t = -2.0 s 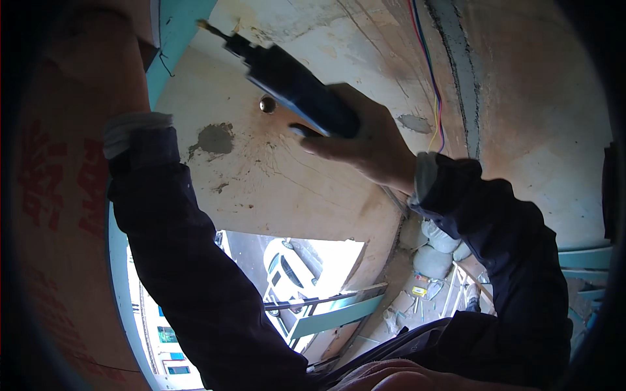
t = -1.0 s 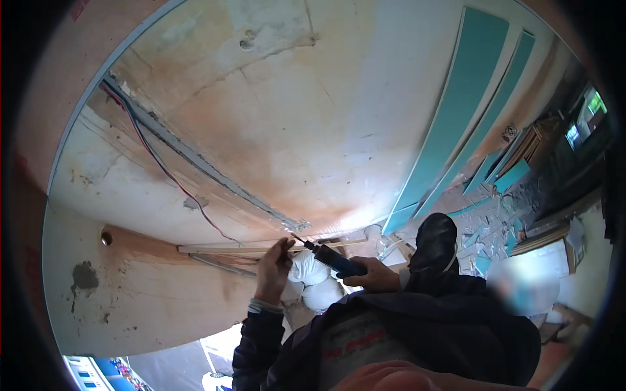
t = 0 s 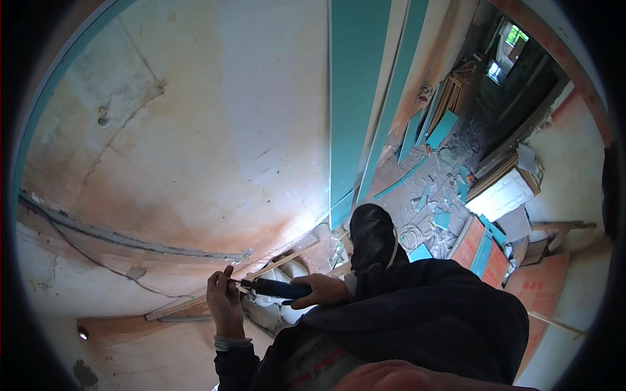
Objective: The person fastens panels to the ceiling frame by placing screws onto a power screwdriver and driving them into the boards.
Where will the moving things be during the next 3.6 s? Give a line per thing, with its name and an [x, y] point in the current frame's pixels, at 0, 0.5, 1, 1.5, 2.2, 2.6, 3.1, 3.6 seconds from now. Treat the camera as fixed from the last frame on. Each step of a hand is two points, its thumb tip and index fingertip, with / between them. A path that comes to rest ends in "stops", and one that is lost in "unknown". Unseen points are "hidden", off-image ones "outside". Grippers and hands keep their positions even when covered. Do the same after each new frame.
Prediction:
blue and black power screwdriver: [276, 288] [279, 254] [208, 86] [189, 55] [185, 52] stops
left hand: [218, 275]/[221, 274] [227, 233]/[230, 236] [156, 29]/[169, 30] outside [176, 31]/[168, 50] [182, 29]/[173, 43] [180, 31]/[172, 45] [175, 29]/[169, 42]
right hand: [294, 308]/[291, 291] [293, 276]/[292, 260] [212, 125]/[217, 116] [186, 79]/[193, 76] [182, 78]/[190, 77] [178, 75]/[185, 72] [176, 75]/[182, 71] [174, 72]/[181, 68]

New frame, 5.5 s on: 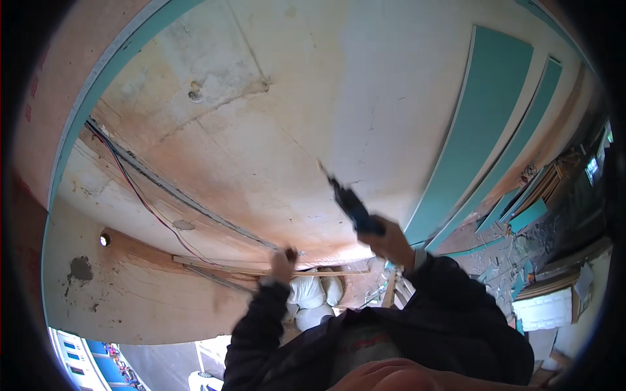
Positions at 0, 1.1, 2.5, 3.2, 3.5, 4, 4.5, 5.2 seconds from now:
blue and black power screwdriver: [354, 209] [305, 48] [293, 47] [298, 48] [319, 94] [375, 286] [379, 300] [373, 304]
left hand: [295, 252]/[292, 257] [317, 306]/[321, 300] [316, 314]/[319, 306] [321, 316]/[323, 305] [321, 309]/[322, 300] [327, 297]/[331, 294] [339, 288]/[342, 286] [329, 291]/[334, 293]
right hand: [357, 238]/[358, 228] [296, 74]/[307, 73] [284, 71]/[297, 73] [288, 70]/[300, 72] [322, 128]/[327, 130] [381, 300]/[382, 297] [390, 318]/[388, 307] [388, 316]/[385, 307]

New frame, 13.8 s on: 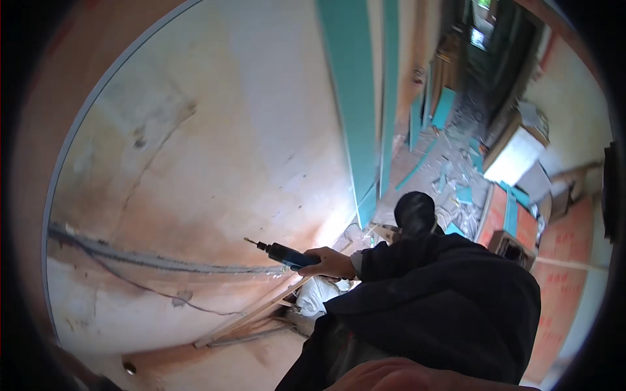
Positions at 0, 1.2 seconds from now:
blue and black power screwdriver: [290, 257] [319, 295]
right hand: [300, 271]/[301, 267] [342, 303]/[333, 293]

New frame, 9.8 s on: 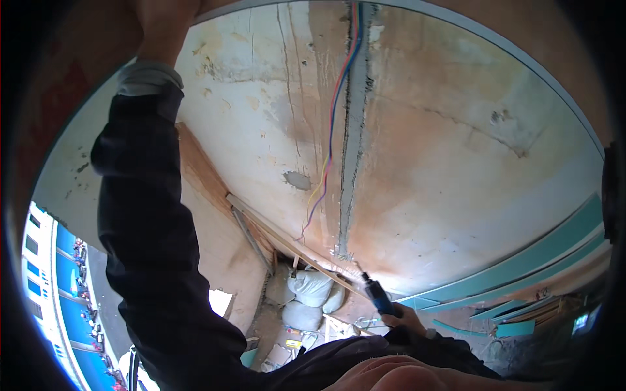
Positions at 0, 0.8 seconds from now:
blue and black power screwdriver: [380, 299] [413, 342]
right hand: [382, 317]/[382, 313] [408, 359]/[409, 353]

